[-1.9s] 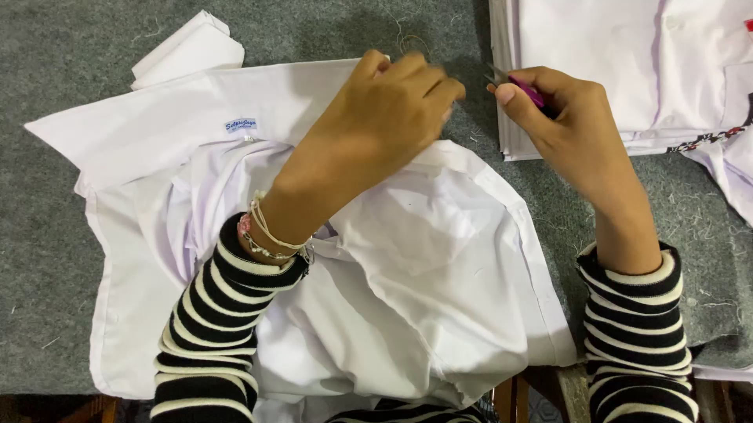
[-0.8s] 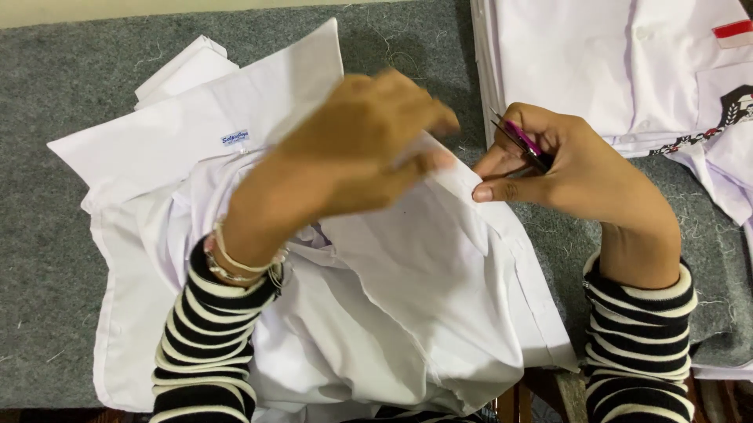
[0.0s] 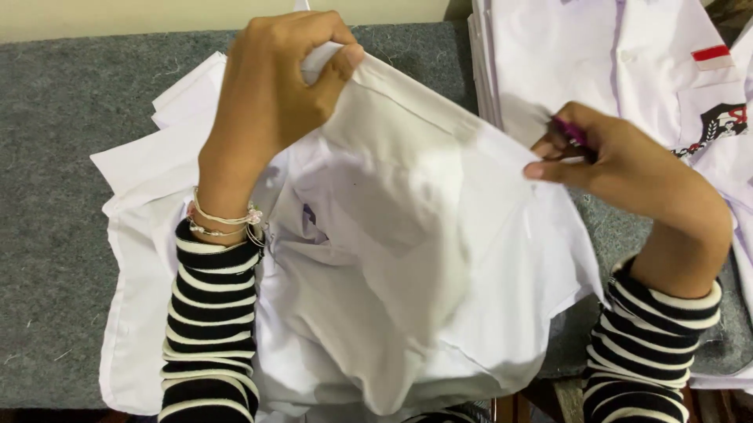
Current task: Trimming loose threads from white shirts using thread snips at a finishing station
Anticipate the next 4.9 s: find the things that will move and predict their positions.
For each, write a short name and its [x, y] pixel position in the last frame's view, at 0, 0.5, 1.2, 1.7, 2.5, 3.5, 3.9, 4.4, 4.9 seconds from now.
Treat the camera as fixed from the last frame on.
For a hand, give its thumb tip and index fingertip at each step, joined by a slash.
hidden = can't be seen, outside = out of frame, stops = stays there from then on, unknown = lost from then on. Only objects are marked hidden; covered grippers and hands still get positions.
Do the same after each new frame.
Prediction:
white collared shirt with blue label: [341, 229] [331, 235] [344, 239] [342, 244] stops
black and magenta thread snips: [571, 133] [607, 116] [630, 86] [530, 155] [547, 150] [509, 234] [506, 238] [508, 237] [498, 231]
left hand: [361, 47]/[345, 69] [368, 50]/[355, 80] [415, 122]/[398, 137] [458, 172]/[447, 174] [465, 207]/[458, 185] [472, 174]/[467, 162] [474, 177]/[472, 167] [473, 176]/[471, 166] [472, 171]/[469, 169]
right hand: [529, 174]/[548, 157] [559, 146]/[573, 135] [561, 109]/[624, 108] [468, 178]/[505, 164] [481, 183]/[529, 170] [493, 180]/[499, 268] [486, 186]/[498, 269] [484, 180]/[502, 267] [483, 182]/[491, 258]

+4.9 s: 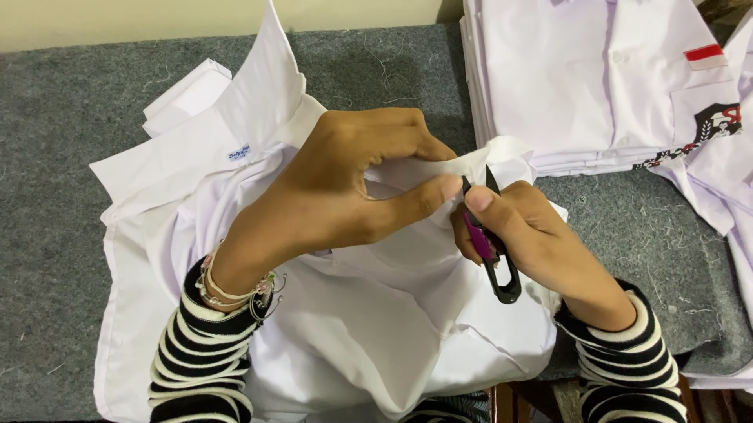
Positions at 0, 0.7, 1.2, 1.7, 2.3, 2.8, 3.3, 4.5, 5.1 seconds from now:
white collared shirt with blue label: [327, 261] [323, 260] [323, 259] [315, 272] [312, 280] [315, 272] [310, 263] [305, 283] [313, 284]
black and magenta thread snips: [488, 239] [477, 230] [480, 222] [480, 212] [462, 224] [460, 209] [472, 205] [586, 146] [572, 176]
left hand: [457, 181]/[456, 179] [457, 164]/[446, 183] [461, 161]/[441, 198] [449, 169]/[440, 197] [444, 162]/[435, 174] [435, 142]/[428, 150] [437, 165]/[433, 165] [439, 196]/[445, 187] [433, 175]/[433, 157]
right hand: [471, 190]/[482, 265] [463, 201]/[467, 244] [465, 201]/[498, 240] [461, 197]/[496, 231] [461, 182]/[431, 237] [485, 164]/[419, 203] [488, 158]/[473, 239] [531, 186]/[559, 161] [488, 195]/[553, 197]

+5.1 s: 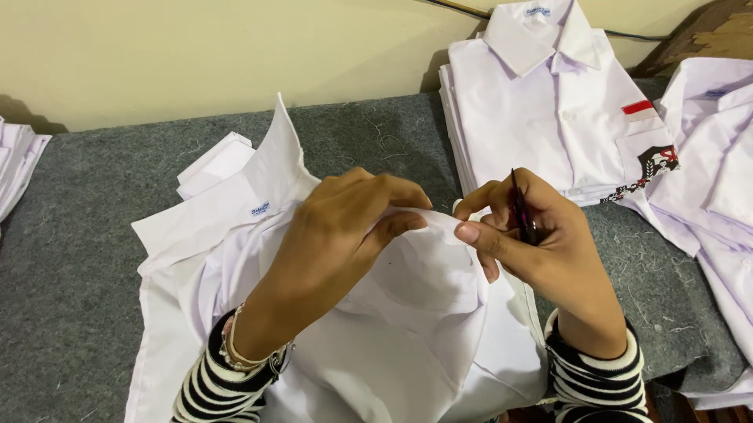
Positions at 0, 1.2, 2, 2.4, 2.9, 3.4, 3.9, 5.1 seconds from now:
white collared shirt with blue label: [333, 309] [333, 311] [326, 298] stops
black and magenta thread snips: [522, 215] [522, 214] [501, 174] [483, 202] [472, 207] [471, 207] [479, 201] [505, 146]
left hand: [420, 220]/[419, 206] [415, 198]/[416, 210] [414, 205]/[414, 210] [415, 201]/[413, 212] [416, 204]/[417, 216] [417, 204]/[417, 218] [415, 206]/[414, 217] [420, 213]/[418, 218]
right hand: [464, 232]/[511, 231] [463, 227]/[515, 228] [454, 190]/[469, 186] [461, 213]/[473, 188] [453, 229]/[456, 195] [454, 225]/[463, 201] [458, 217]/[469, 199] [478, 135]/[481, 106]

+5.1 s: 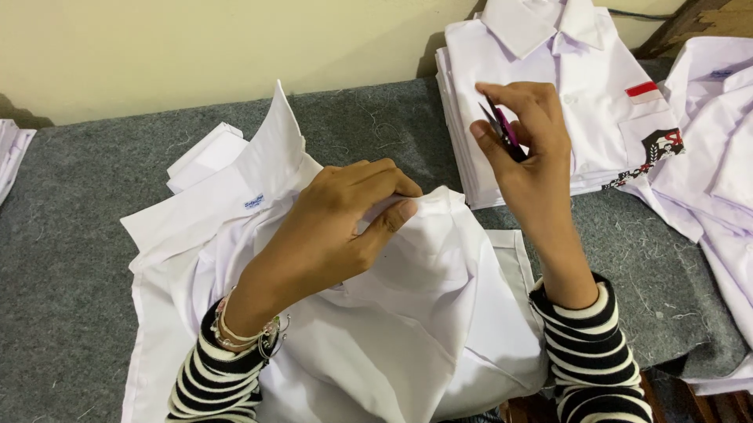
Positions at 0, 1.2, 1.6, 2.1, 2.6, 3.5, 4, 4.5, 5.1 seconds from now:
white collared shirt with blue label: [324, 294] [333, 277] [331, 302] stops
black and magenta thread snips: [505, 132] [504, 179] [495, 203] [497, 199] [501, 178] [532, 207] [485, 274] [481, 271] [483, 268]
left hand: [416, 203]/[414, 209] [314, 164]/[322, 155] [422, 224]/[411, 204] [428, 235]/[422, 217] [440, 243]/[434, 227] [437, 226]/[452, 200] [432, 223]/[448, 196] stops
right hand: [477, 120]/[480, 89] [463, 203]/[471, 186] [452, 226]/[461, 201] [445, 220]/[468, 195] [449, 210]/[473, 183] [522, 182]/[481, 223] [453, 231]/[443, 291] [450, 229]/[449, 286] [451, 225]/[445, 280]

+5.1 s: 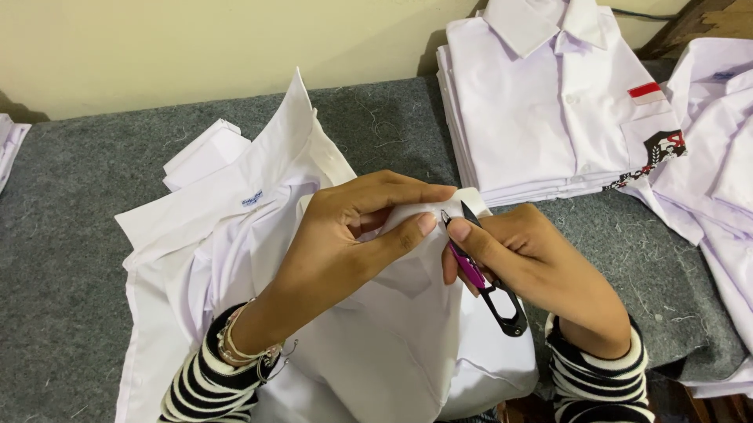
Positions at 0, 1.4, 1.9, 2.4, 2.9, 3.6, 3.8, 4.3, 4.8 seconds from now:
white collared shirt with blue label: [324, 303] [324, 299] [324, 295] [321, 286] [325, 284] [325, 284] [323, 285] [322, 295] [322, 301]
black and magenta thread snips: [482, 270] [478, 258] [470, 255] [439, 245] [446, 250] [468, 254] [484, 233] [535, 195] [534, 199]
left hand: [432, 220]/[448, 192] [432, 214]/[447, 199] [428, 217]/[436, 189] [414, 203]/[416, 183] [417, 207]/[419, 188] [397, 210]/[411, 182] [407, 214]/[415, 182] [423, 225]/[433, 204] [421, 216]/[431, 202]
right hand: [451, 227]/[444, 282] [449, 241]/[483, 270] [449, 231]/[450, 289] [453, 209]/[411, 253] [461, 208]/[432, 256] [474, 201]/[462, 245] [502, 191]/[477, 245] [462, 210]/[517, 201] [450, 221]/[510, 217]

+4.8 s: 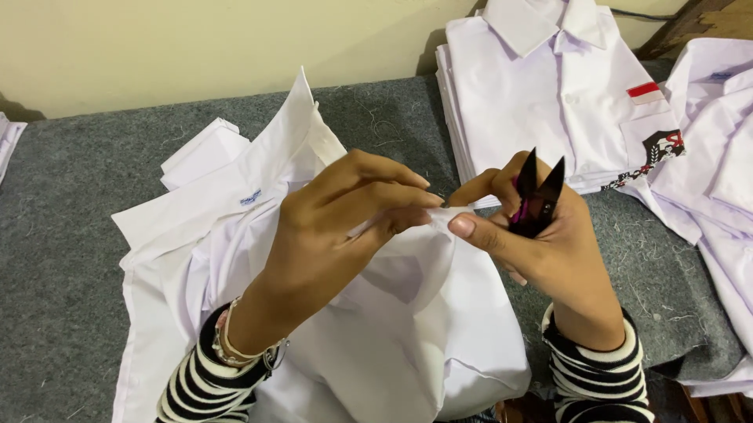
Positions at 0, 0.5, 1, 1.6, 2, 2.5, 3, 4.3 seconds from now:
black and magenta thread snips: [537, 197] [544, 199] [525, 208] [538, 189] [534, 173] [529, 192] [502, 221] [500, 229]
left hand: [423, 214]/[434, 200] [431, 216]/[437, 210] [403, 201]/[413, 218] [412, 203]/[419, 177] [435, 225]/[433, 203] [425, 225]/[435, 210] [432, 233]/[441, 220] [437, 238]/[441, 228]
right hand: [452, 219]/[512, 216] [450, 221]/[524, 218] [441, 222]/[510, 225] [455, 215]/[524, 213] [469, 213]/[518, 193] [531, 213]/[515, 186] [468, 234]/[497, 210] [469, 239]/[495, 225]

